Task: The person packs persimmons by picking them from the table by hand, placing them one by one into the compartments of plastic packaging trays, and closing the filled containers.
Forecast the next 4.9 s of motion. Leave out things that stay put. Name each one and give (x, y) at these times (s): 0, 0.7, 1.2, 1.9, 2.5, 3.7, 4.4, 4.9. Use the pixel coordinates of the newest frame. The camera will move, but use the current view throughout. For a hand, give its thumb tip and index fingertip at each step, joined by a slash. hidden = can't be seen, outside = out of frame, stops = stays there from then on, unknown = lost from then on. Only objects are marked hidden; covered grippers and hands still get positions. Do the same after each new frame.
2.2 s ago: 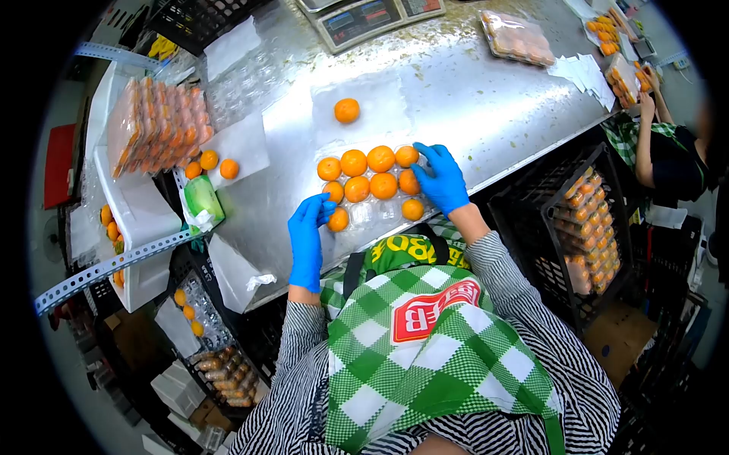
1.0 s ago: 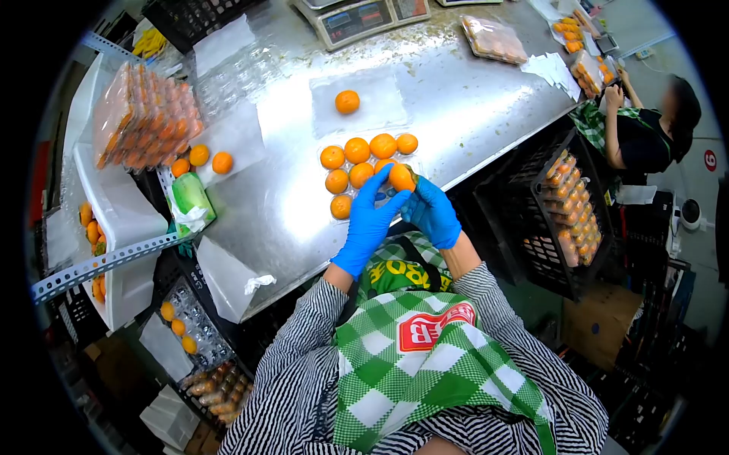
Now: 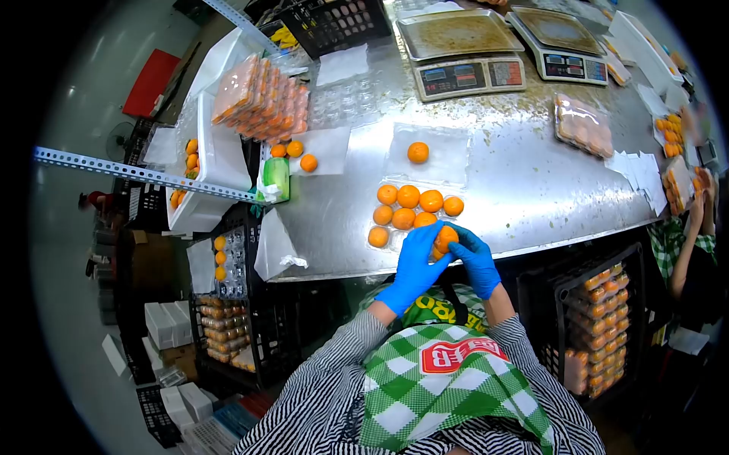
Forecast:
left hand: (451, 256)/(440, 222) (458, 267)/(449, 233) (455, 259)/(447, 228) (454, 260)/(446, 232) (409, 245)/(415, 243) (368, 229)/(383, 229) (384, 248)/(375, 227) (384, 246)/(372, 229)
right hand: (450, 244)/(449, 226) (460, 252)/(456, 240) (463, 252)/(461, 230) (460, 248)/(450, 235) (446, 242)/(462, 218) (387, 252)/(394, 220) (439, 257)/(450, 235) (435, 256)/(451, 242)

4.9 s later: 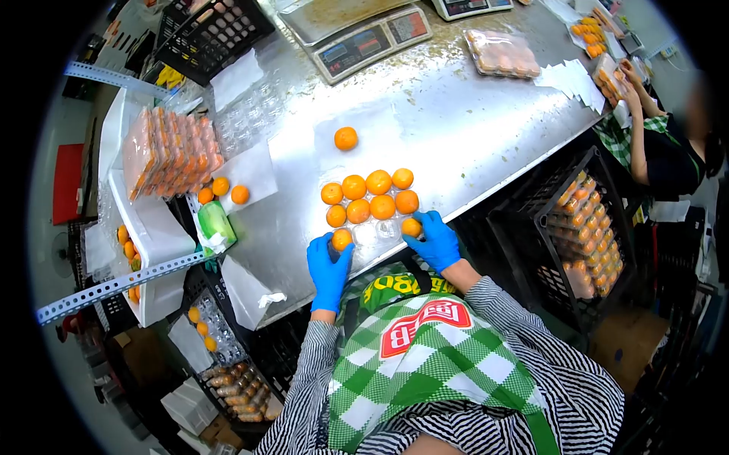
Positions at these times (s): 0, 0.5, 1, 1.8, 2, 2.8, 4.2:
orange persimmon: (411, 227) (391, 213) (401, 209) (406, 212) (408, 217) (410, 234) hidden
left hand: (351, 248)/(332, 236) (402, 231)/(383, 207) (417, 221)/(394, 198) (402, 218)/(400, 207) (398, 222)/(402, 213) (414, 246)/(406, 224) (402, 208)/(388, 182)
right hand: (406, 236)/(416, 215) (405, 207)/(393, 217) (419, 202)/(402, 198) (414, 230)/(414, 197) (412, 233)/(412, 202) (407, 216)/(413, 187) (410, 192)/(387, 216)

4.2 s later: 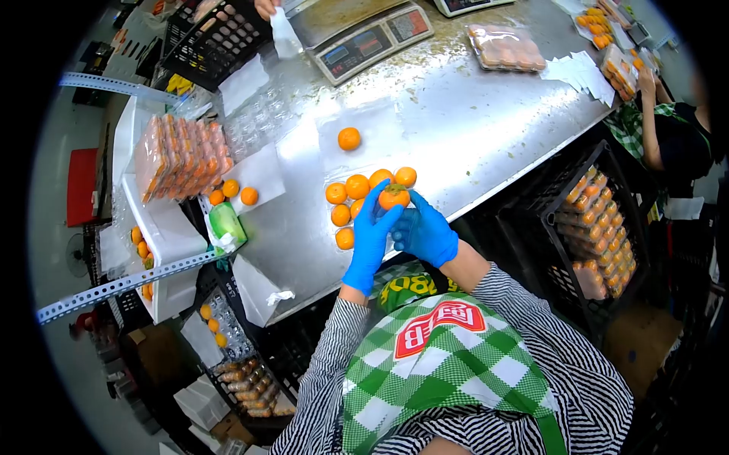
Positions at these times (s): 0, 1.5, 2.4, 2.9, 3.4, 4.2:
orange persimmon: (394, 198) (315, 248) (322, 224) (328, 228) (335, 239) (342, 233)
orange persimmon: (358, 187) (352, 186) (393, 135) (409, 126) (425, 125) (452, 110)
left hand: (400, 207)/(387, 181) (313, 253)/(308, 238) (322, 230)/(317, 214) (326, 233)/(322, 217) (334, 242)/(328, 228) (339, 239)/(334, 224)
right hand: (411, 191)/(387, 215) (350, 199)/(363, 175) (384, 157)/(413, 123) (401, 142)/(417, 109) (441, 123)/(425, 113) (481, 109)/(446, 103)

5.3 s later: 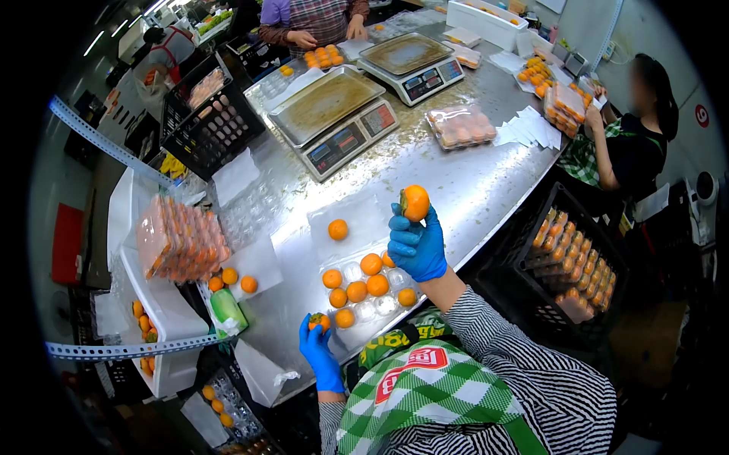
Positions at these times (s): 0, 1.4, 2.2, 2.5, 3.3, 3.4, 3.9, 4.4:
orange persimmon: (413, 202) (356, 256) (364, 261) (371, 252) (425, 270) (421, 275) (371, 268) (350, 265)
left hand: (317, 329)/(310, 315) (151, 347)/(143, 345) (248, 352)/(238, 342) (340, 312)/(325, 294) (424, 268)/(417, 260) (414, 275)/(411, 269) (384, 280)/(356, 264) (355, 275)/(344, 255)
right hand: (425, 201)/(395, 205) (363, 250)/(356, 253) (379, 255)/(360, 262) (387, 248)/(361, 249) (426, 288)/(421, 256) (424, 291)/(416, 262) (367, 274)/(368, 259) (419, 252)/(416, 250)

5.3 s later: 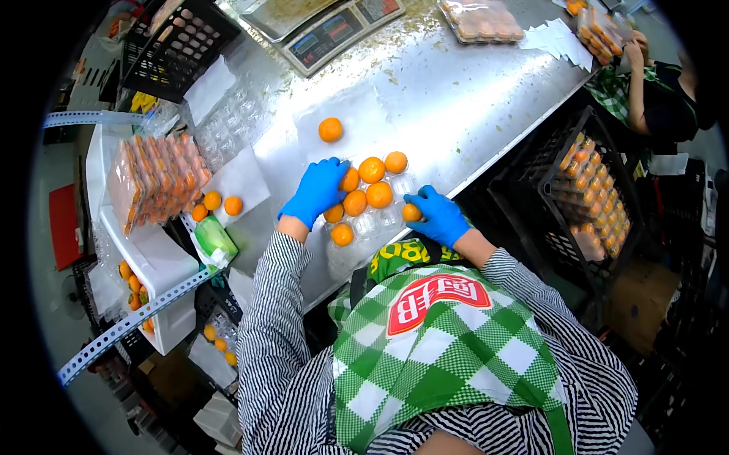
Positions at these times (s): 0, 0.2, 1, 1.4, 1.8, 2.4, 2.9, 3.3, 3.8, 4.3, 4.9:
orange persimmon: (412, 212) (412, 205) (388, 187) (395, 191) (405, 205) (403, 187) stops
orange persimmon: (334, 213) (334, 213) (334, 213) (334, 213) (334, 213) (334, 213) (332, 210) (329, 210) (312, 210) (333, 209) (333, 210)
orange persimmon: (354, 202) (354, 202) (354, 202) (354, 202) (354, 202) (354, 202) (354, 202) (351, 205) (360, 186) (356, 190) (340, 202)
left hand: (343, 192)/(350, 164) (343, 194)/(348, 165) (396, 204)/(380, 183) (398, 207)/(379, 188) (399, 212)/(388, 204) (319, 242)/(312, 236) (340, 221)/(323, 207) (339, 219)/(321, 208) (302, 220)/(310, 209) (336, 222)/(327, 201) (324, 209)/(331, 199)
right hand: (411, 225)/(408, 199) (410, 214)/(410, 194) (410, 190)/(399, 185) (408, 198)/(399, 178) (407, 223)/(399, 186) (403, 205)/(406, 174) (369, 217)/(355, 194) (359, 216)/(345, 196) (375, 176)/(351, 187) (370, 178)/(352, 190) (359, 199)/(357, 201)

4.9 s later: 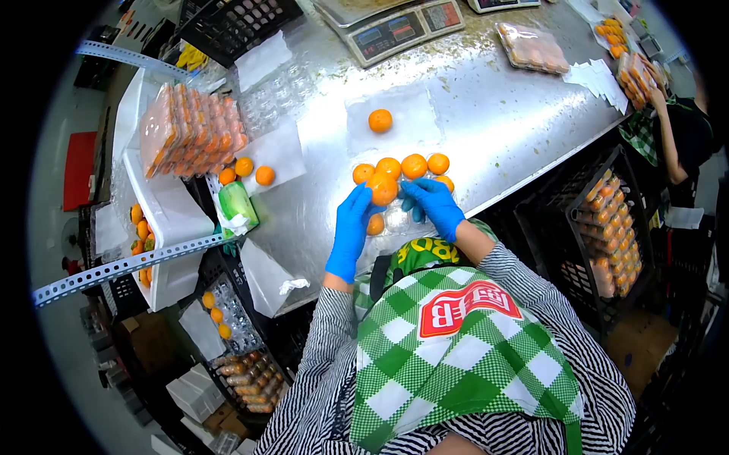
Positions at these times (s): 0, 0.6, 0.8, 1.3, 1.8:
orange persimmon: (382, 189) (411, 185) (388, 197) stops
left hand: (366, 190)/(372, 183) (332, 211)/(337, 205) (345, 215)/(348, 211) (357, 218)/(359, 214) (345, 226)/(349, 220)
right hand: (404, 187)/(399, 191) (408, 202)/(410, 170) (391, 205)/(389, 185) stops

